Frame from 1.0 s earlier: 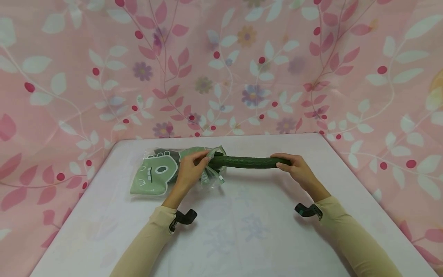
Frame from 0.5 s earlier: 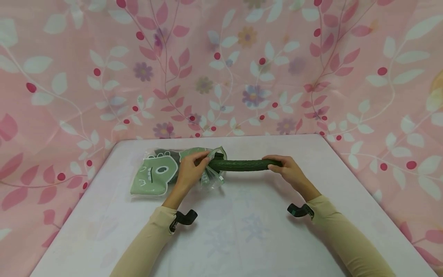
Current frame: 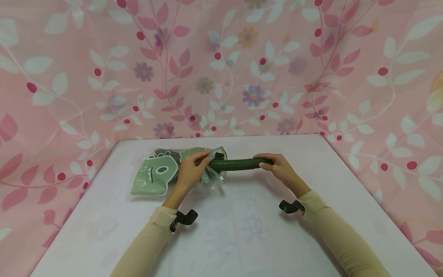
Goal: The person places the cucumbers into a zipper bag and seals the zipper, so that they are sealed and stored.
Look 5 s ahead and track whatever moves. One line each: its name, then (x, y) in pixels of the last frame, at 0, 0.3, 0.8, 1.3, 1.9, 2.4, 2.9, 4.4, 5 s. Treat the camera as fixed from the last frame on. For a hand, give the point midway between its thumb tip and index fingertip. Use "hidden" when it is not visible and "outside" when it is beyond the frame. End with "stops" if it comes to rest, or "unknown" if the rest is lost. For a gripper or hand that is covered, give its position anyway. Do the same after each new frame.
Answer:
green cucumber: (234, 165) (229, 164) (221, 165) (217, 166) (214, 165) (214, 166) (214, 166) (209, 175) (204, 179)
right hand: (255, 161) (251, 161) (243, 161) (237, 161) (230, 161) (222, 162) (216, 164) (222, 171) (216, 175)

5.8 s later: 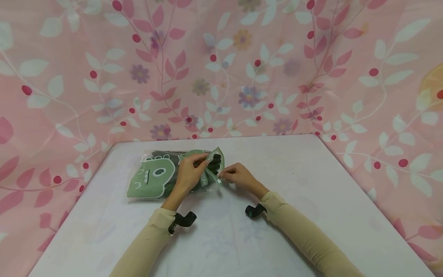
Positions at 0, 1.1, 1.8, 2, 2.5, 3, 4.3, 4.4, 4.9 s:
left hand: (207, 158) (214, 167) (219, 170) (221, 173) (216, 179) (219, 199) (213, 196) stops
right hand: (217, 177) (220, 194) (220, 194) (220, 194) (220, 193) (219, 193) (221, 182) (220, 180) (221, 171)

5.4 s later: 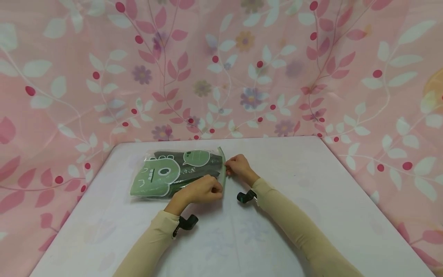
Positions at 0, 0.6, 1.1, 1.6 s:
right hand: (223, 166) (224, 158) (225, 152) (226, 150)

